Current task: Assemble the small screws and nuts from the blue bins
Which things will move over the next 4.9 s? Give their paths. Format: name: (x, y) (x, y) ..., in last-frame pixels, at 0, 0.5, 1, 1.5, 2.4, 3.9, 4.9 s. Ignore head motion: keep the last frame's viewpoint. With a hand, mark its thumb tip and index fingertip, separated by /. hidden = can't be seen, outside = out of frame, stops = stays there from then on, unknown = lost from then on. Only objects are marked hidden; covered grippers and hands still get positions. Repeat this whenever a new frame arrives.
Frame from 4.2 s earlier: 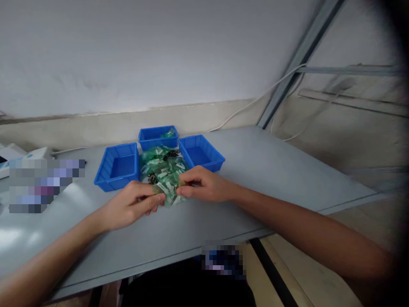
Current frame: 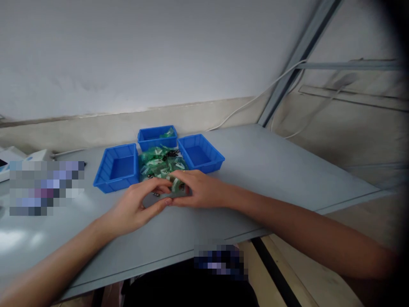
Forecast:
small green plastic bag of screws and white parts: (177, 188) (170, 181) (169, 182) (168, 183) stops
left hand: (168, 200)/(172, 190) (162, 186)/(161, 192) (162, 189)/(165, 181) (156, 184)/(165, 174) (163, 191)/(157, 203) (162, 187)/(159, 184) (163, 191)/(159, 196)
right hand: (170, 203)/(167, 187) (172, 186)/(180, 193) (172, 180)/(182, 188) (180, 176)/(166, 176) (173, 187)/(182, 194) (174, 186)/(174, 191) (173, 185)/(179, 189)

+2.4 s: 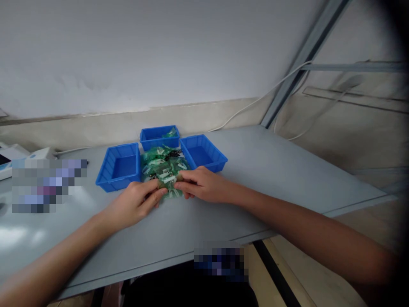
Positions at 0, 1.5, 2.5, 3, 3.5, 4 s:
left hand: (165, 191)/(158, 203) (164, 187)/(161, 183) (165, 191)/(161, 196) stops
right hand: (175, 187)/(184, 194) (176, 186)/(176, 191) (175, 185)/(181, 190) (175, 186)/(180, 190) (175, 186)/(181, 191) (174, 185)/(181, 185)

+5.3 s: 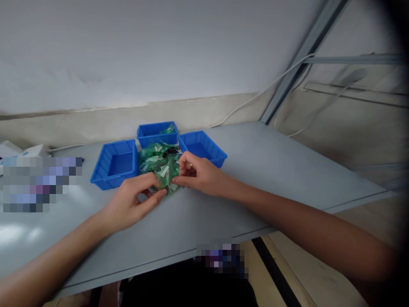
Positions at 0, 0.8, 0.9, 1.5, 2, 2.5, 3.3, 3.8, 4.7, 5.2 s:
left hand: (164, 191)/(163, 196) (163, 188)/(157, 192) (163, 189)/(158, 195) (165, 196)/(170, 196) (160, 187)/(156, 193) (156, 178)/(161, 176) (163, 187)/(157, 175) (161, 186)/(164, 181) (159, 180)/(157, 184) (154, 176)/(159, 170)
right hand: (173, 182)/(182, 173) (175, 184)/(171, 182) (174, 183)/(170, 176) (173, 199)/(179, 191) (175, 183)/(177, 183) (180, 175)/(176, 173) (174, 184)/(175, 183) (175, 184)/(171, 183) (177, 174)/(174, 174) (176, 172)/(175, 173)

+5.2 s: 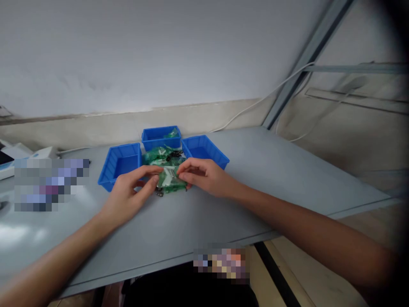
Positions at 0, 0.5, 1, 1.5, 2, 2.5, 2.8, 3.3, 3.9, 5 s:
left hand: (159, 178)/(164, 173) (164, 195)/(172, 178) (164, 191)/(177, 184) (166, 184)/(163, 186) (170, 193)/(170, 196) (165, 185)/(170, 180) (166, 187)/(167, 183) (159, 182)/(167, 176) (165, 184)/(162, 194) (163, 181)/(165, 190)
right hand: (180, 175)/(179, 176) (179, 181)/(179, 181) (179, 182)/(179, 187) (179, 181)/(177, 179) (176, 190)/(179, 186) (179, 182)/(175, 181) (178, 179)/(173, 168) (182, 181)/(172, 174) (178, 181)/(189, 188) (179, 178)/(184, 183)

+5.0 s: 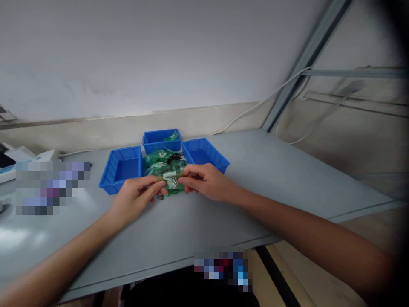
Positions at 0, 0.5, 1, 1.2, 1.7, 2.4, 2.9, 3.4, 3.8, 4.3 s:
small green plastic bag of screws and white parts: (171, 182) (171, 185) (172, 188) (174, 188) (174, 183) (173, 171) (168, 135) (171, 138) stops
small green plastic bag of screws and white parts: hidden hidden hidden hidden hidden hidden hidden (164, 159) (161, 163) (162, 174)
left hand: (164, 184)/(165, 193) (165, 186)/(159, 199) (173, 197)/(171, 196) (171, 196)/(175, 195) (168, 189)/(167, 178) (161, 182)/(166, 180) (162, 196)/(166, 197) (165, 201)/(163, 199) (169, 191)/(165, 195) (163, 187)/(157, 200)
right hand: (180, 181)/(184, 187) (178, 183)/(184, 186) (177, 196)/(175, 191) (177, 204)/(174, 188) (179, 185)/(177, 181) (186, 176)/(175, 176) (172, 139)/(170, 139) (176, 151)/(177, 152) (175, 158)/(173, 159) (174, 181)/(163, 157)

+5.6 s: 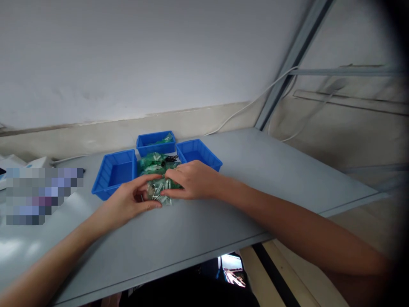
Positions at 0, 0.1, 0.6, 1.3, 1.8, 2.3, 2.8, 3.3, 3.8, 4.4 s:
small green plastic bag of screws and white parts: (161, 191) (162, 194) (161, 202) (162, 198) (163, 200) (165, 203) (165, 203) (166, 203) (166, 207) (163, 203)
left hand: (161, 203)/(162, 179) (162, 203)/(163, 184) (162, 205)/(159, 205) (161, 203)/(160, 205) (160, 202)/(164, 204) (162, 208)/(164, 204) (160, 204)/(163, 205) (160, 203)/(164, 206) (161, 205)/(161, 210) (159, 195)/(157, 203)
right hand: (164, 194)/(173, 183) (164, 191)/(175, 186) (173, 209)/(178, 201) (173, 207)/(175, 197) (166, 209)/(172, 202) (167, 206)/(175, 205) (165, 204)/(169, 202) (167, 200)/(173, 199) (167, 201)/(173, 201) (172, 216)/(166, 199)

